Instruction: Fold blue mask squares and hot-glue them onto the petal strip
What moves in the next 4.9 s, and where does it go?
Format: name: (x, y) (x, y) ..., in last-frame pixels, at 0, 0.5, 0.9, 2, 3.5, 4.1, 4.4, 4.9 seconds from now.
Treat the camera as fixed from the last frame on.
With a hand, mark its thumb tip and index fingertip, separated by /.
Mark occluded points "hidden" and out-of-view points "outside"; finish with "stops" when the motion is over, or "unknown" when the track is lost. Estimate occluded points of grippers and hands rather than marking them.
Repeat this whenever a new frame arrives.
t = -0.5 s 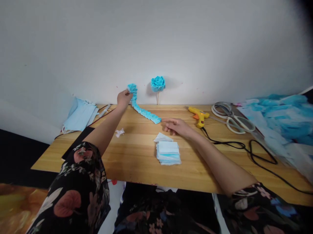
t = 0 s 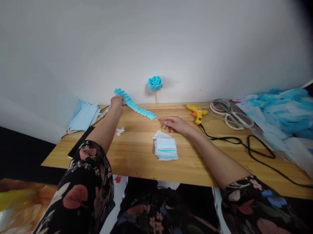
wooden stick with blue bud: (90, 142) (90, 142) (90, 142) (90, 142) (98, 136) (111, 125) (102, 134) (102, 134)
blue and white mask square: (160, 135) (160, 135) (160, 135) (160, 135) (160, 135) (160, 135) (160, 135) (163, 129)
right hand: (163, 124)/(160, 121) (163, 123)/(159, 121) (163, 123)/(159, 121) (162, 123)/(161, 123) (162, 123)/(160, 123) (162, 122)/(160, 124) (163, 125)/(160, 125) (165, 126)/(165, 127)

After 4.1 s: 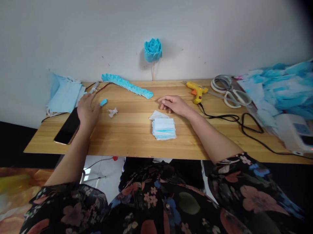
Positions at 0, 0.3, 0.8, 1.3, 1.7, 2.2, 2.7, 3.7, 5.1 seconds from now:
wooden stick with blue bud: (100, 105) (91, 116) stops
blue and white mask square: (158, 115) (158, 115) (160, 108) (165, 105) (161, 95) (161, 94) (159, 95) (163, 99) (160, 96)
left hand: (100, 102)/(97, 93) (126, 104)/(130, 99) (158, 88)/(162, 86) (165, 102)/(166, 92) (159, 94)/(158, 92) (158, 93)/(157, 91) (161, 95)/(159, 92) (162, 98)/(164, 94) (161, 93)/(161, 96)
right hand: (160, 101)/(157, 103) (161, 104)/(157, 104) (162, 105)/(162, 106) (165, 98)/(164, 93) (172, 92)/(168, 86) (168, 99)/(165, 86) (165, 99)/(164, 99) stops

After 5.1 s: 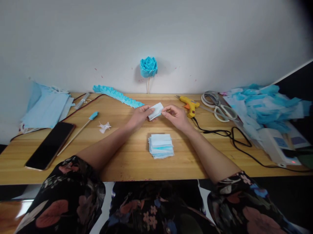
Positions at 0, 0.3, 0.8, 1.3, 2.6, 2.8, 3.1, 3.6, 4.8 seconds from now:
left hand: (157, 108)/(156, 110) (159, 110)/(157, 108) (158, 115)/(157, 102) (158, 109)/(153, 96) (157, 108)/(155, 113) (156, 108)/(155, 113) (157, 108)/(156, 114) stops
right hand: (162, 113)/(162, 113) (162, 112)/(163, 110) (161, 114)/(161, 100) (160, 115)/(158, 102) (159, 115)/(159, 116) (161, 112)/(160, 114) (161, 111)/(161, 112) (161, 111)/(159, 105) (160, 111)/(160, 109)

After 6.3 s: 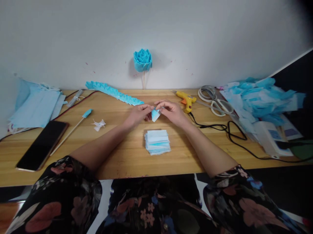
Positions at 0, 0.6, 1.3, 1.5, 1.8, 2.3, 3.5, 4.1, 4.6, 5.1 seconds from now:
blue and white mask square: (155, 114) (156, 113) (156, 112) (156, 111) (156, 108) stops
right hand: (159, 109)/(156, 109) (156, 107)/(159, 112) (153, 112)/(159, 115) (153, 114)/(155, 114) (155, 111)/(156, 112) (158, 105)/(161, 112) (155, 109)/(161, 113) (155, 108)/(160, 113) (157, 107)/(161, 113) (190, 99)/(193, 103)

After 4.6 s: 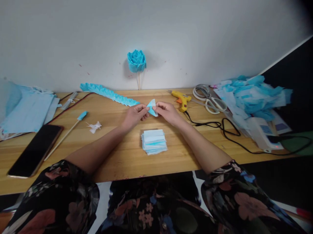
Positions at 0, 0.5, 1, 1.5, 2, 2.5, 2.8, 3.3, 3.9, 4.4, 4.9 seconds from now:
blue and white mask square: (152, 108) (151, 107) (150, 107) (149, 104) (149, 105) (150, 104) (150, 105) (151, 105) (149, 104) (149, 103) (147, 101)
yellow hot glue gun: (181, 99) (180, 99) (178, 99) (182, 85) (177, 91) (174, 99) (173, 99) (173, 99) (173, 99) (171, 101) (173, 99)
left hand: (152, 107)/(149, 112) (150, 106)/(147, 112) (150, 106)/(146, 112) (147, 104)/(145, 112) (147, 104)/(146, 111) (148, 104)/(146, 111) (148, 104)/(146, 112) (149, 104)/(147, 112) (148, 104)/(146, 110) (147, 103)/(144, 109) (145, 100)/(142, 106)
right hand: (152, 107)/(157, 113) (185, 98)/(188, 102) (180, 105)/(182, 104) (182, 96)/(182, 94) (177, 102)/(174, 95) (176, 99)/(170, 107) (174, 100)/(169, 109) (173, 101)/(169, 108) (173, 103)/(171, 112) (172, 104)/(168, 112) (173, 102)/(170, 110)

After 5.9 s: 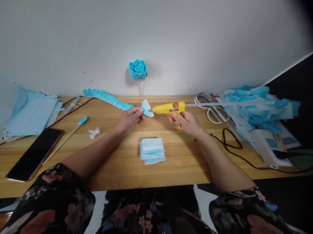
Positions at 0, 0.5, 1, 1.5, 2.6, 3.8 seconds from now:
blue and white mask square: (146, 109) (146, 108) (146, 108) (145, 109) (147, 110) (150, 113)
right hand: (171, 113)/(171, 122) (171, 114)/(173, 123) (171, 115)/(174, 123) (167, 121)/(170, 124) (180, 106)/(188, 117) (150, 116)/(149, 110)

